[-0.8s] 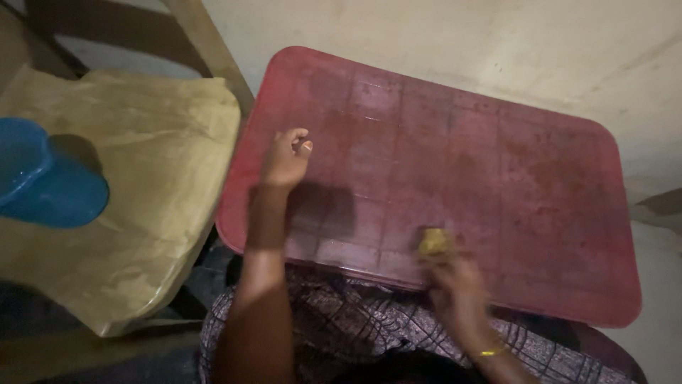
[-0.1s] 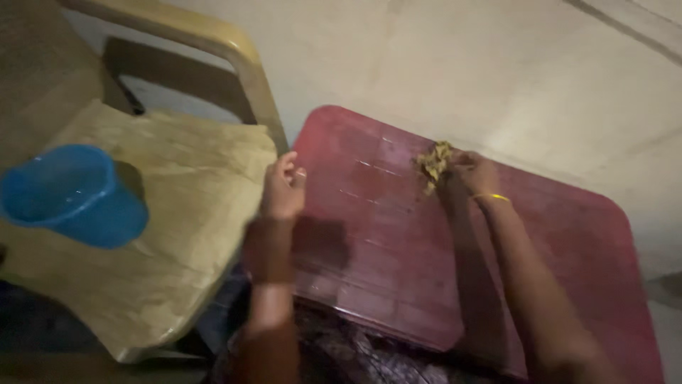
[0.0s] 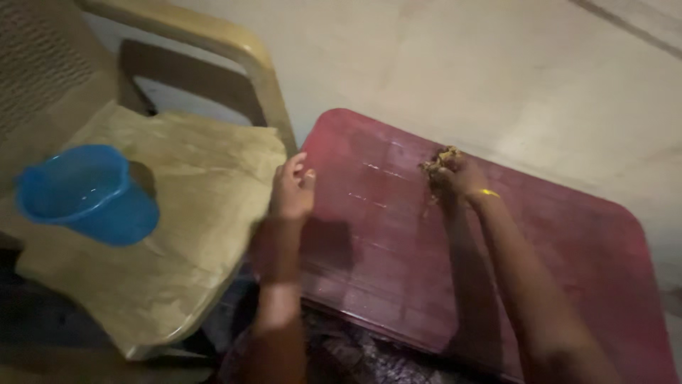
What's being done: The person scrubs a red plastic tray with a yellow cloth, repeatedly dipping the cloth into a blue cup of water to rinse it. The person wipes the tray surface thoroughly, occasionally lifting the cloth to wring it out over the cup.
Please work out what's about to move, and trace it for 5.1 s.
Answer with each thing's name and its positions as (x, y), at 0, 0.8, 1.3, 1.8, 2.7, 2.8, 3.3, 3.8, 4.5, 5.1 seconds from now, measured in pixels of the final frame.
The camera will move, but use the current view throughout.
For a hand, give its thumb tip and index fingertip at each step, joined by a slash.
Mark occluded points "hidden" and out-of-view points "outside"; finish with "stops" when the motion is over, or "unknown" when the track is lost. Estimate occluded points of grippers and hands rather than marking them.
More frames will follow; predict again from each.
yellow patterned cloth: (442, 164) (422, 324) (546, 264) (368, 191) (642, 345) (646, 346) (389, 207) (408, 236) (419, 198) (320, 223)
left hand: (310, 172)/(302, 155) (283, 165)/(277, 148) (324, 188)/(326, 178) (324, 190)/(324, 179) (343, 216)/(345, 189) (343, 218)/(345, 191) (328, 201)/(325, 174) (301, 186)/(293, 160) (285, 169)/(259, 146) (131, 202)/(28, 214)
right hand: (443, 171)/(446, 165) (444, 335)/(421, 323) (520, 240)/(517, 234) (395, 225)/(376, 206) (623, 363)/(625, 350) (609, 357)/(613, 354) (369, 255)/(362, 232) (440, 232)/(423, 212) (406, 169)/(410, 163) (306, 261)/(296, 243)

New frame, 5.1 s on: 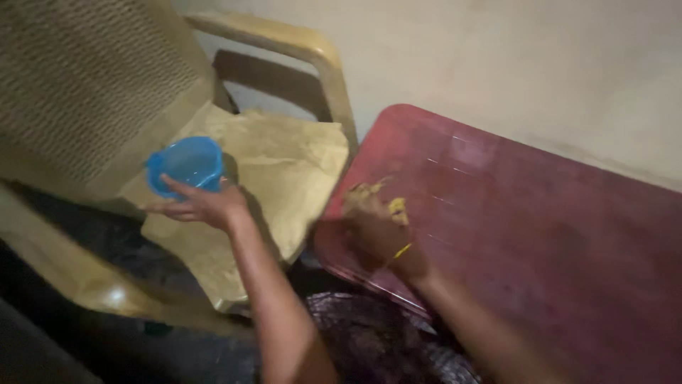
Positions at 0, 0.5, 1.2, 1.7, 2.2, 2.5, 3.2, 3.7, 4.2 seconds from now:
yellow patterned cloth: (378, 203) (636, 342) outside (604, 256) (581, 270) (570, 277) (670, 235) (628, 233) (638, 246)
blue plastic cup: (189, 171) (215, 172) (424, 167) (655, 257) (664, 274) stops
left hand: (224, 176)/(158, 179) (249, 187)/(214, 172) (397, 206)/(391, 193) (574, 263)/(597, 255) (584, 286)/(581, 283) (577, 275)/(578, 270) outside (646, 221)/(653, 222) (639, 242)/(648, 231)
right hand: (363, 236)/(355, 219) (628, 379)/(613, 363) outside outside outside outside (609, 264)/outside (636, 250)/(637, 229) (629, 254)/(647, 230)

